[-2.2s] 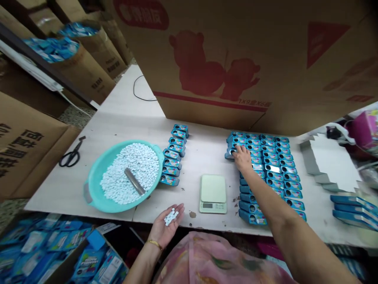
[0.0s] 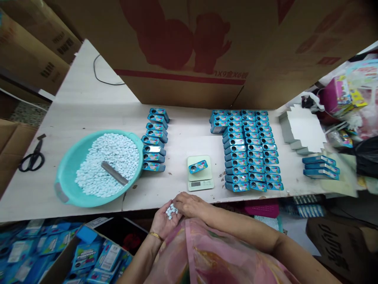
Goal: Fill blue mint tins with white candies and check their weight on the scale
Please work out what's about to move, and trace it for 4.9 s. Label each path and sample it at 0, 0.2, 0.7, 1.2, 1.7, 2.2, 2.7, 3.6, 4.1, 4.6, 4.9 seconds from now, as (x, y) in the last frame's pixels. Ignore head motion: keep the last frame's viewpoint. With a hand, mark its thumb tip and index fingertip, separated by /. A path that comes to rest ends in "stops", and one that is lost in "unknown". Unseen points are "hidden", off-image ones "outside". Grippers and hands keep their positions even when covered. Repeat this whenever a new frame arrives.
handful of white candies: (171, 211) (171, 210) (178, 194) (178, 186) (171, 204) (172, 206) (175, 191) (172, 202) (172, 207) hidden hidden
left hand: (173, 202)/(177, 199) (175, 199)/(182, 193) (181, 184)/(187, 178) (178, 178)/(182, 173) (173, 194)/(179, 186) (174, 196)/(182, 189) (177, 182)/(183, 177) (174, 192)/(179, 188) (173, 191)/(183, 187) (176, 193)/(186, 190) (172, 188)/(182, 185)
right hand: (177, 209)/(175, 207) (177, 210)/(176, 207) (184, 197)/(180, 194) (192, 174)/(190, 173) (178, 204)/(174, 200) (178, 206)/(176, 205) (194, 169)/(191, 167) (185, 188)/(181, 186) (178, 205)/(173, 202) (176, 209)/(174, 209) (195, 172)/(189, 170)

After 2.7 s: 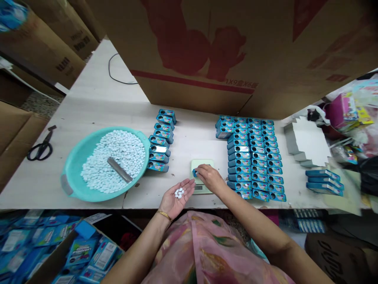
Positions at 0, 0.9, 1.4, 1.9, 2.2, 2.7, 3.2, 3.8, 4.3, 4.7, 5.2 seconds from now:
blue mint tin: (201, 171) (201, 171) (201, 171) (201, 171) (201, 171) (201, 171) (202, 170) (200, 170) (191, 180) (195, 181) (203, 173)
handful of white candies: (180, 192) (175, 204) (175, 208) hidden hidden hidden hidden hidden hidden hidden hidden
left hand: (182, 184)/(189, 180) (178, 194)/(183, 190) (177, 193)/(187, 189) (180, 195)/(190, 192) (177, 189)/(186, 187) (172, 191)/(181, 188) unknown
right hand: (200, 172)/(196, 170) (190, 191)/(186, 188) (182, 207)/(176, 204) (179, 211)/(177, 211) (200, 176)/(195, 173) (205, 168)/(200, 167) (222, 169)/(219, 164) (205, 174)/(201, 165) (194, 185)/(189, 176) (200, 184)/(195, 175) (208, 177)/(209, 161)

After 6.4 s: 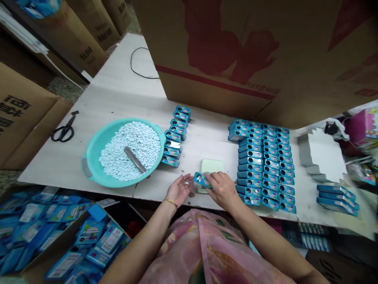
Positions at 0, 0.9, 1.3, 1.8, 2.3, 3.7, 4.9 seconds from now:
blue mint tin: (203, 180) (216, 173) (217, 173) (216, 174) (169, 173) (172, 163) (172, 163)
blue mint tin: (251, 200) (251, 200) (251, 200) (251, 200) (251, 200) (215, 175) (216, 175)
few white candies: hidden (178, 191) (172, 191) (176, 190) (168, 185) (186, 182) (189, 196)
left hand: (183, 177)/(188, 175) (178, 188)/(179, 182) (171, 188)/(173, 182) (176, 190)/(177, 182) (168, 182)/(168, 177) (185, 179)/(187, 175) (190, 193)/(193, 189)
right hand: (208, 185)/(204, 173) (224, 177)/(225, 165) (228, 176)/(231, 164) (220, 179)/(222, 165) (174, 179)/(172, 170) (217, 180)/(213, 179) (233, 186)/(231, 180)

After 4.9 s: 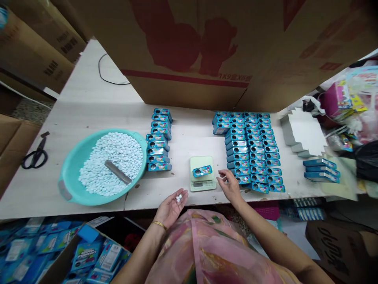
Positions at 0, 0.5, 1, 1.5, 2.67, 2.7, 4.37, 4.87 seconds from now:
blue mint tin: (202, 171) (201, 172) (195, 181) (191, 196) (152, 175) stops
blue mint tin: (221, 127) (221, 127) (221, 127) (221, 127) (220, 128) (220, 127) (203, 168) (200, 169)
left hand: (179, 195)/(181, 189) (168, 185)/(169, 179) (148, 201)/(147, 195) (179, 200)/(180, 196) (163, 183)/(164, 179) (163, 185)/(164, 182) (161, 184)/(165, 180) (121, 156)/(113, 148)
right hand: (220, 179)/(218, 174) (201, 175)/(200, 172) (199, 173)/(198, 175) (198, 191)/(196, 185) (223, 129)/(221, 126) (223, 129)/(220, 127) (200, 172)/(195, 170) (205, 172)/(198, 169)

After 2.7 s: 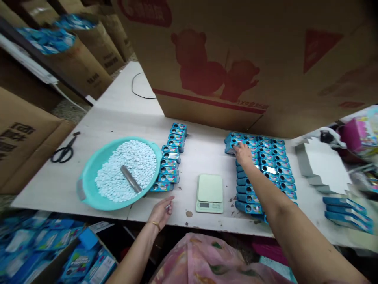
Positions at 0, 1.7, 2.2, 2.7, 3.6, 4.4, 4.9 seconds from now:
blue mint tin: (233, 148) (213, 187) stops
handful of white candies: hidden hidden hidden (117, 171) (178, 199) (187, 200) (183, 214)
metal scoop: (131, 178) (131, 178) (131, 178) (128, 189) (130, 183) stops
left hand: (171, 200)/(173, 196) (172, 200)/(176, 195) (139, 165)/(134, 156) (118, 163)/(120, 163) (174, 198)/(176, 196) (185, 192)/(188, 190) (185, 204)/(187, 201)
right hand: (237, 150)/(235, 148) (212, 194)/(207, 190) (217, 194)/(210, 189) (219, 205)/(212, 200) (175, 212)/(173, 209) (209, 191)/(206, 188) (190, 213)/(187, 205)

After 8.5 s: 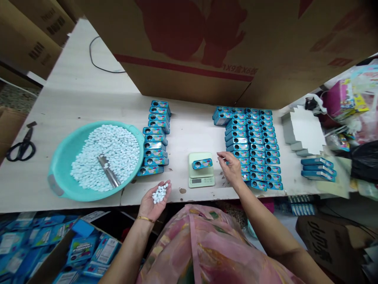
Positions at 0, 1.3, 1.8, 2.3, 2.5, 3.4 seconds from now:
blue mint tin: (222, 117) (222, 117) (208, 142) (200, 167) stops
handful of white candies: (159, 193) (151, 199) (160, 199) (166, 193) (163, 196) (177, 185)
left hand: (159, 188)/(162, 183) (150, 194)/(152, 186) (161, 192)/(163, 187) (168, 182)/(172, 178) (168, 186)/(173, 179) (176, 178)/(180, 174)
right hand: (221, 158)/(217, 154) (213, 131)/(211, 126) (215, 143)/(210, 144) (175, 194)/(169, 184) (170, 197)/(167, 191) (197, 170)/(193, 168)

